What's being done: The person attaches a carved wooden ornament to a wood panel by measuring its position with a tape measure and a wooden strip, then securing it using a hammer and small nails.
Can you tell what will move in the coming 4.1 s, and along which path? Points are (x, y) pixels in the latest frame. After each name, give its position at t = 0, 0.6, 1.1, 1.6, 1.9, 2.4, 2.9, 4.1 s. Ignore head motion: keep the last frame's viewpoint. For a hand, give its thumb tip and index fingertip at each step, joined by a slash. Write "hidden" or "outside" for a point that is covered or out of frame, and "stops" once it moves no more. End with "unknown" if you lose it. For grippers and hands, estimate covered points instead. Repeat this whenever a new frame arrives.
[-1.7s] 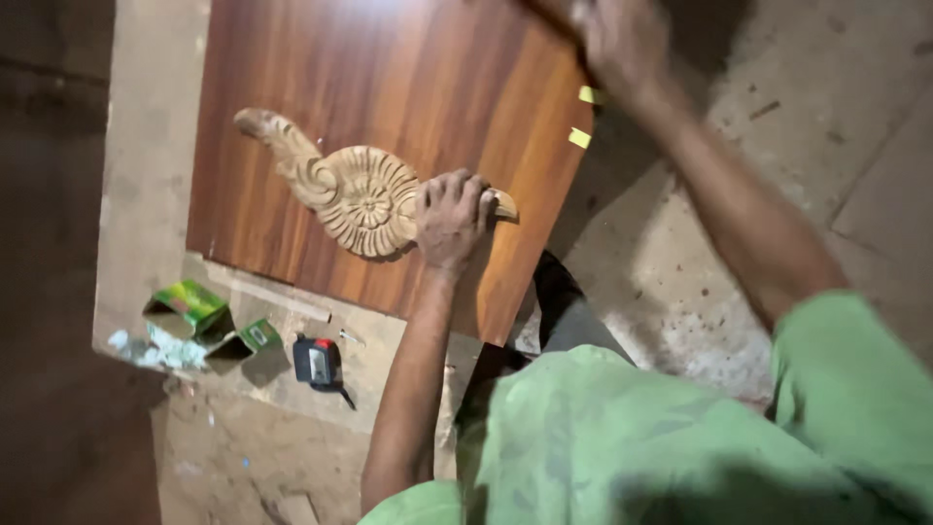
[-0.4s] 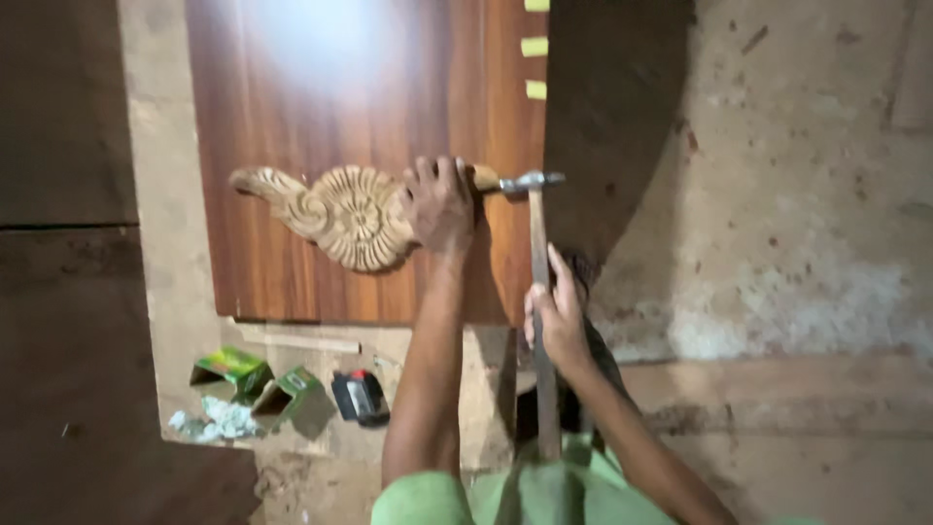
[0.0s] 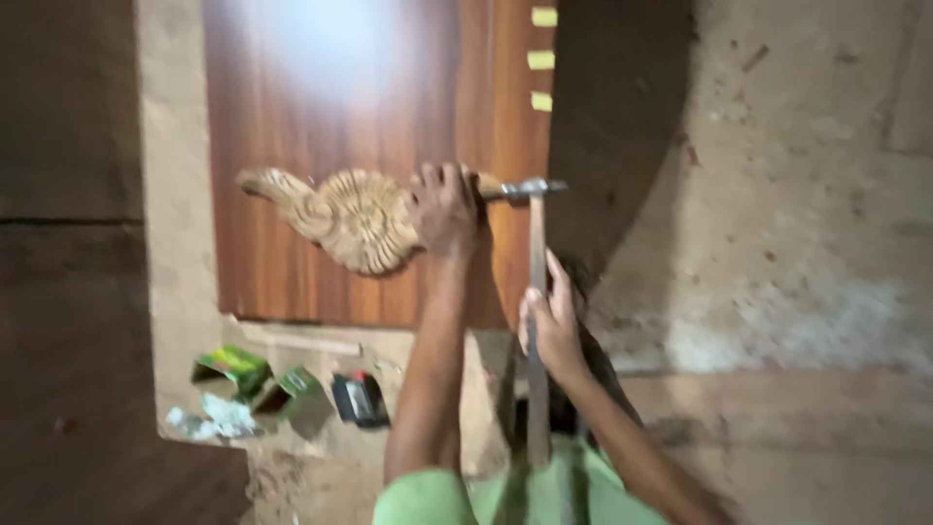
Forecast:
hammer with wooden handle: (538, 274) (547, 131) (420, 146) (409, 140) (397, 69) (395, 148) (391, 183) (424, 183)
left hand: (469, 170)/(454, 174) (412, 178)/(401, 162) (368, 205)/(331, 209) (362, 201)/(326, 205) (362, 203)/(328, 209) (389, 222)/(341, 264) (399, 218)/(354, 259) (402, 210)/(348, 262)
right hand: (529, 296)/(542, 257) (576, 190)/(567, 124) (489, 142)/(436, 126) (478, 130)/(434, 118) (469, 72)/(417, 71) (475, 135)/(419, 120) (466, 154)/(414, 147) (486, 155)/(442, 154)

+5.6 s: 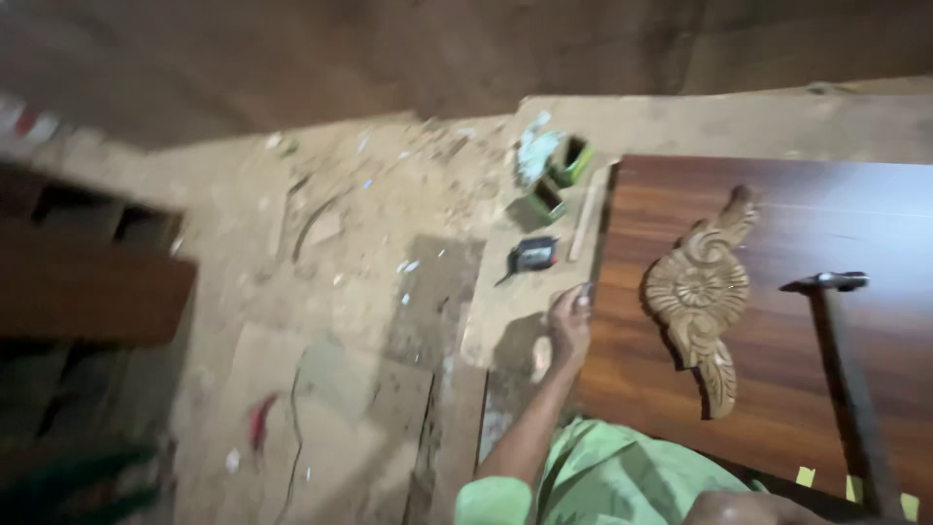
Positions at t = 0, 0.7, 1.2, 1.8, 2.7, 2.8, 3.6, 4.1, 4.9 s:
hammer with wooden handle: (848, 372) (848, 372) (841, 377) (826, 330) (905, 348) (903, 344) (881, 269) (852, 219) (862, 232)
small metal nail punch: (585, 298) (656, 264) (700, 207) (676, 223) (722, 207) (729, 207) (738, 211) (737, 217) (741, 211)
left hand: (582, 297)/(583, 287) (658, 272)/(663, 268) (702, 218)/(706, 212) (684, 221)/(686, 211) (725, 213)/(724, 208) (729, 214)/(726, 206) (737, 219)/(737, 208) (733, 226)/(730, 216) (739, 215)/(737, 208)

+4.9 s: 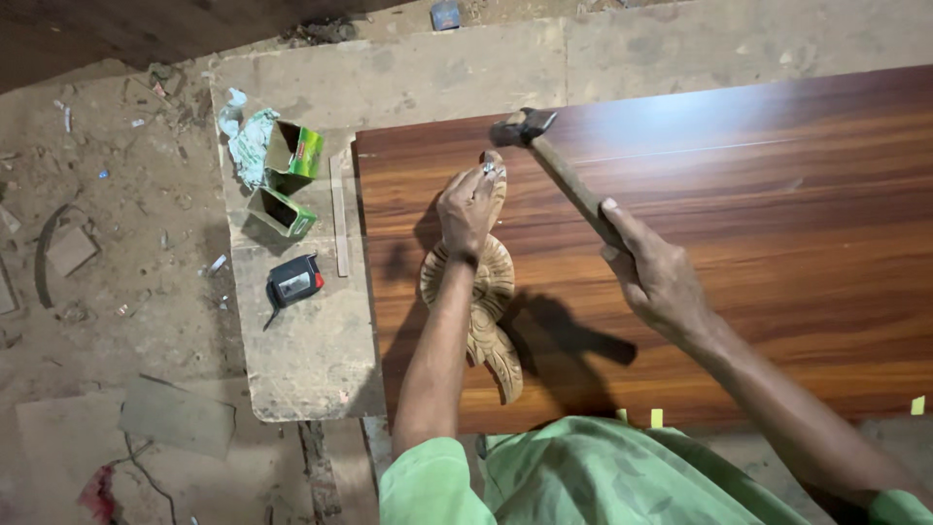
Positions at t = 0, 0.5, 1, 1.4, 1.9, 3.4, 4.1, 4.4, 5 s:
hammer with wooden handle: (580, 197) (560, 195) (555, 194) (558, 203) (604, 188) (633, 309) (634, 326) (630, 324) (599, 325)
small metal nail punch: (488, 171) (492, 172) (492, 170) (488, 169) (494, 172) (421, 319) (411, 250) (419, 272) (436, 268)
left hand: (489, 175)/(486, 166) (490, 176)/(486, 165) (491, 166)/(491, 165) (491, 174)/(489, 164) (502, 161)/(499, 143) (429, 324)/(429, 313) (420, 257)/(416, 248) (425, 276)/(423, 268) (443, 272)/(434, 266)
right hand: (605, 251)/(612, 201) (602, 244)/(591, 195) (599, 237)/(578, 194) (598, 239)/(583, 191) (615, 221)/(628, 179) (648, 386)/(653, 345) (645, 393)/(651, 356) (639, 393)/(644, 357) (614, 388)/(617, 349)

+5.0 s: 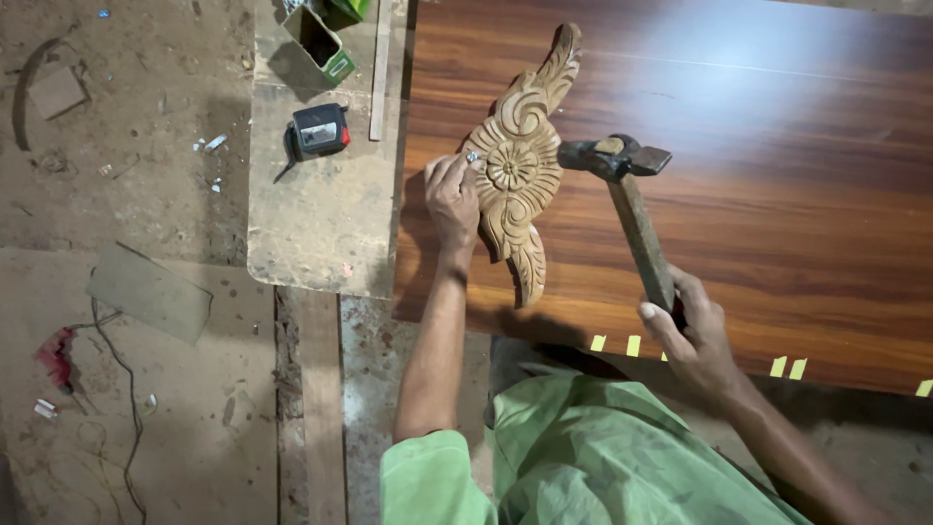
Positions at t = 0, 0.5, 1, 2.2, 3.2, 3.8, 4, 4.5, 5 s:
hammer with wooden handle: (641, 238) (542, 192) (539, 186) (631, 213) (612, 199) (633, 177) (932, 261) (754, 177) (639, 208)
small metal nail punch: (471, 157) (473, 156) (470, 154) (470, 144) (530, 155) (534, 153) (537, 154) (538, 151) (544, 175)
left hand: (477, 163)/(469, 155) (471, 166)/(468, 152) (465, 161)/(466, 150) (470, 150)/(468, 143) (533, 163)/(531, 152) (522, 165)/(531, 148) (531, 162)/(531, 148) (529, 154)/(531, 142) (536, 166)/(544, 153)
right hand: (644, 304)/(654, 267) (598, 253)/(582, 203) (601, 236)/(576, 195) (649, 282)/(669, 233) (657, 255)/(646, 208) (681, 255)/(685, 203) (723, 233)/(732, 180) (678, 243)/(673, 199) (663, 280)/(680, 227)

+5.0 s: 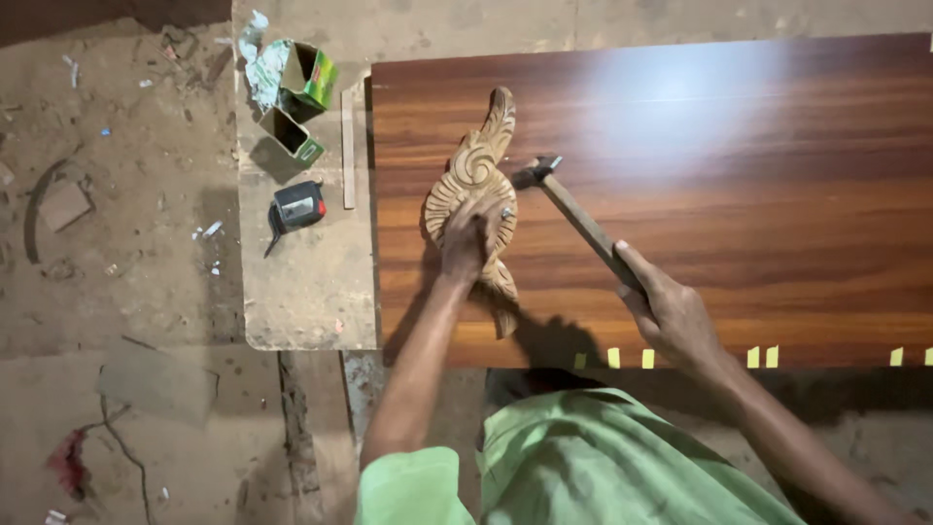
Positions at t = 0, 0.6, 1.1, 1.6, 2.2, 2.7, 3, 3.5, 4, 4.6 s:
hammer with wooden handle: (588, 230) (638, 264) (689, 330) (649, 337) (606, 336) (600, 323) (569, 319) (572, 334) (571, 322) (643, 324)
small metal nail punch: (504, 214) (502, 200) (415, 241) (492, 291) (498, 295) (499, 294) (500, 296) (502, 293) (499, 287) (460, 248)
left hand: (495, 208)/(500, 195) (503, 206)/(496, 198) (425, 240)/(427, 232) (496, 294)/(492, 285) (499, 300)/(495, 287) (501, 298)/(495, 286) (503, 301)/(498, 290) (499, 296)/(494, 283) (496, 293)/(497, 283) (477, 261)/(474, 254)
right hand: (623, 290)/(625, 241) (645, 334)/(668, 286) (683, 387)/(706, 341) (666, 399)/(679, 347) (657, 393)/(649, 347) (645, 365)/(626, 331) (626, 356)/(600, 315) (634, 369)/(612, 330) (628, 369)/(601, 322) (671, 386)/(678, 335)

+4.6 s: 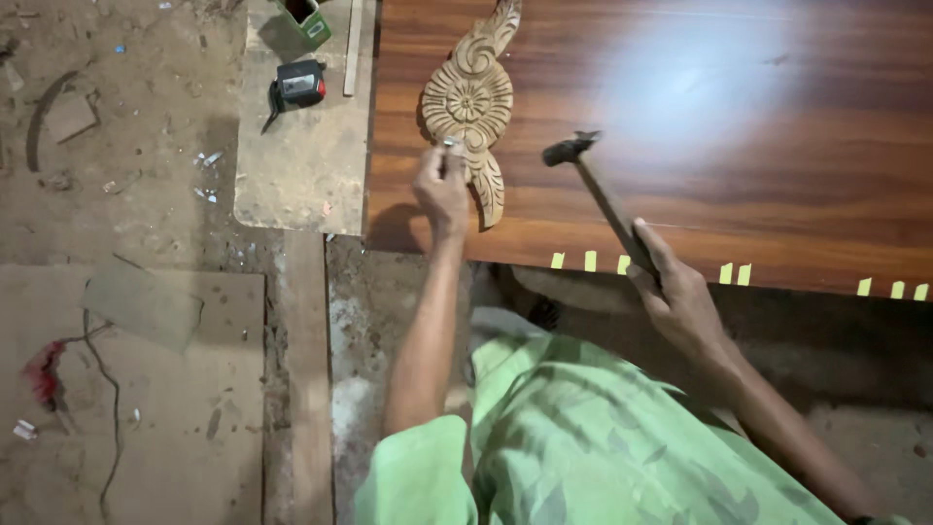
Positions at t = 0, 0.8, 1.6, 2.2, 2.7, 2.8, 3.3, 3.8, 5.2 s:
hammer with wooden handle: (612, 213) (518, 164) (572, 197) (573, 230) (570, 266) (570, 269) (543, 221) (547, 209) (480, 143)
small metal nail punch: (449, 146) (324, 147) (311, 137) (475, 222) (478, 218) (479, 218) (483, 212) (483, 206) (347, 159)
left hand: (464, 161)/(462, 154) (326, 153)/(326, 149) (317, 143)/(315, 137) (478, 224)/(478, 218) (480, 219)/(479, 213) (480, 219)/(479, 212) (483, 216)/(481, 209) (484, 208)/(482, 198) (354, 156)/(352, 150)
right hand: (633, 274)/(644, 222) (523, 212)/(542, 167) (567, 250)/(592, 211) (581, 286)/(601, 244) (583, 313)/(595, 266) (581, 310)/(590, 264) (592, 270)/(576, 226) (592, 261)/(572, 210) (493, 199)/(506, 154)

